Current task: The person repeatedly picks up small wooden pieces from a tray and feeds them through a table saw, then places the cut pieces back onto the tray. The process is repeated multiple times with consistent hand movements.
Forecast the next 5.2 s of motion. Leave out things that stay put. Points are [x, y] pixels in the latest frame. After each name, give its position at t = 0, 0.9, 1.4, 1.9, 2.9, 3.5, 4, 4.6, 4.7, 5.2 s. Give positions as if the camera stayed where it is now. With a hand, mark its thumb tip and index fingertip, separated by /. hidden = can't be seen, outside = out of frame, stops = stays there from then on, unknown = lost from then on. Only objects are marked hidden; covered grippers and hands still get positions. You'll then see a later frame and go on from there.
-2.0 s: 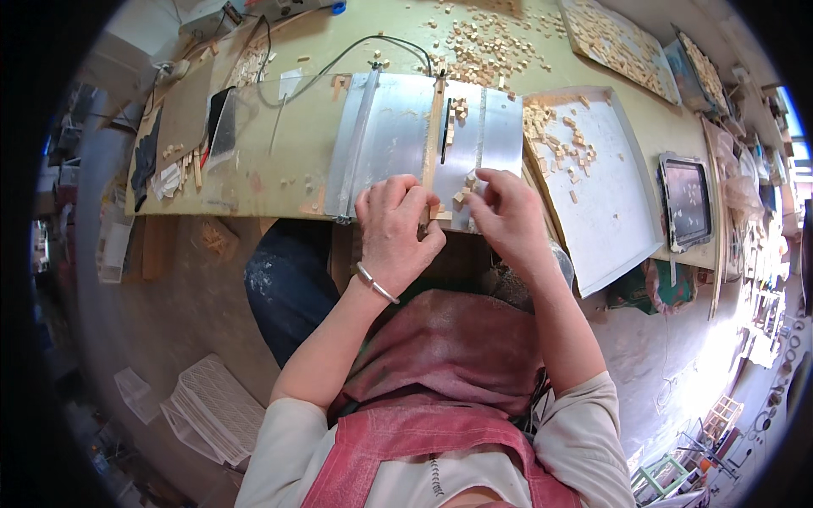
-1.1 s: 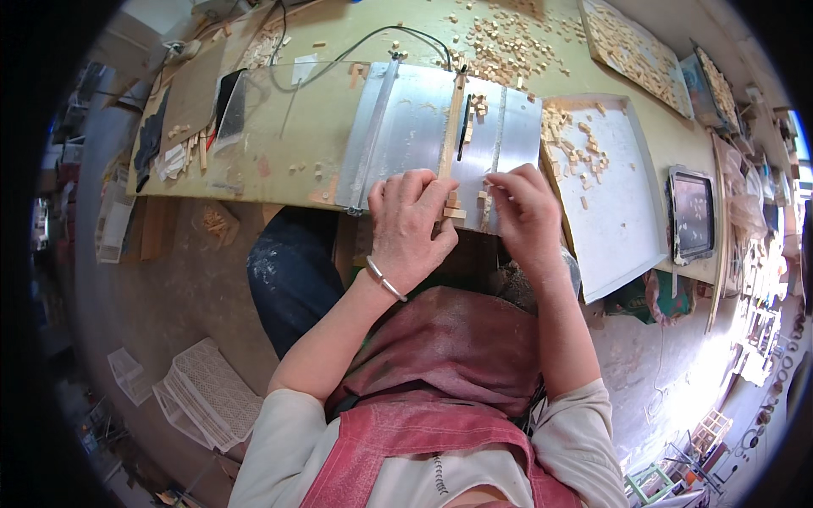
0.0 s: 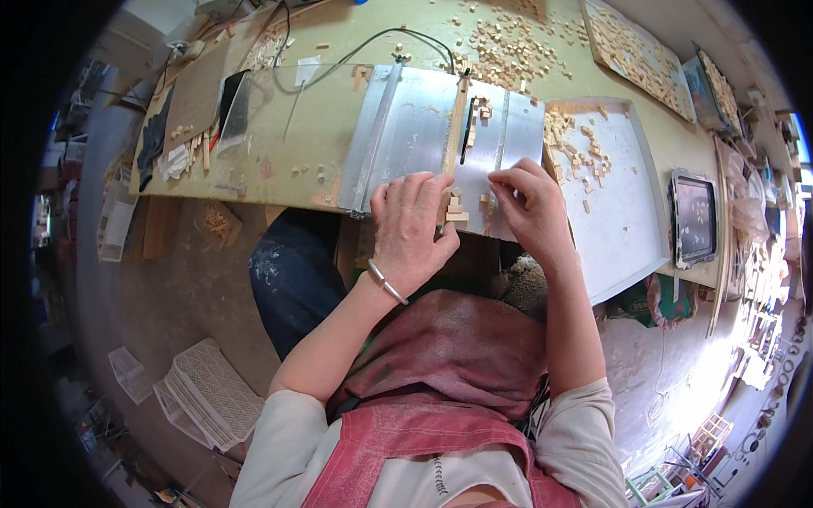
small wooden block: [490, 196] [452, 193] [451, 201] [450, 202] [451, 202] [453, 201] [450, 202] [448, 202] [448, 202] [451, 192]
small wooden block: [484, 199] [484, 199] [484, 199] [484, 199] [463, 187] [455, 191] [454, 195] [452, 193] [452, 193] [455, 180]
right hand: [494, 188]/[491, 181] [467, 208]/[463, 196] [469, 220]/[463, 205] [501, 210]/[500, 195] [470, 196]/[473, 192] [464, 198]/[465, 194] [462, 220]/[462, 208] [462, 223]/[456, 199] [461, 225]/[455, 199] [464, 213]/[455, 188]

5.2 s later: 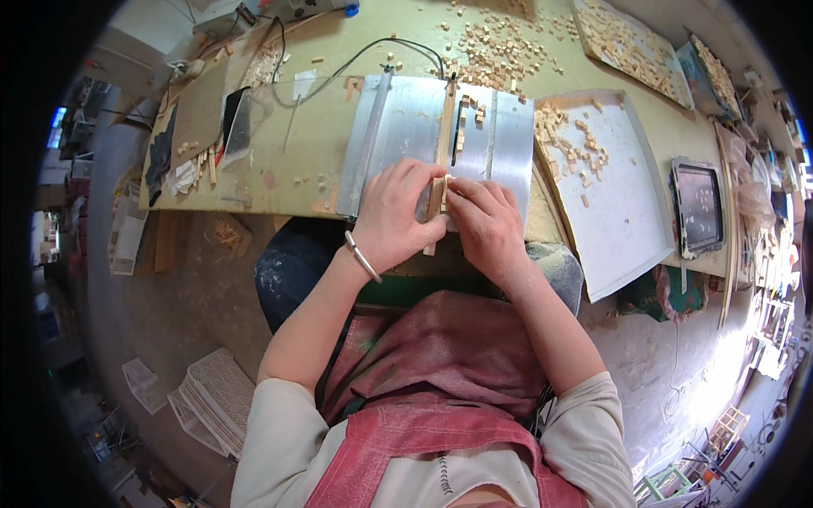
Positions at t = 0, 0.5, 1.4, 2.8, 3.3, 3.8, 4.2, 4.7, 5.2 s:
short flat wooden push stick: hidden hidden [449, 203] [447, 201] [451, 194] [455, 178] [457, 167] [458, 158] [459, 151]
small wooden block: [443, 203] [445, 200] [447, 195] [444, 193] [447, 187] [450, 171] [452, 160] [454, 150] [455, 143]
small wooden block: [445, 193] [446, 191] [448, 187] [445, 184] [448, 178] [450, 163] [452, 152] [454, 142] [455, 135]
small wooden block: [446, 182] [447, 177] [449, 178] [445, 175] [448, 170] [450, 155] [452, 144] [454, 134] [455, 128]
left hand: [435, 212]/[439, 174] [439, 202]/[443, 169] [437, 201]/[442, 171] [437, 204]/[440, 167] [438, 195]/[441, 163] [441, 177]/[444, 146] [443, 168]/[444, 137] [445, 161]/[446, 131] [445, 155]/[445, 124]
right hand: [459, 214]/[449, 190] [462, 209]/[450, 187] [459, 213]/[459, 207] [457, 212]/[459, 204] [463, 202]/[463, 195] [467, 186]/[468, 179] [467, 175]/[468, 171] [468, 165]/[469, 161] [469, 159]/[470, 156]

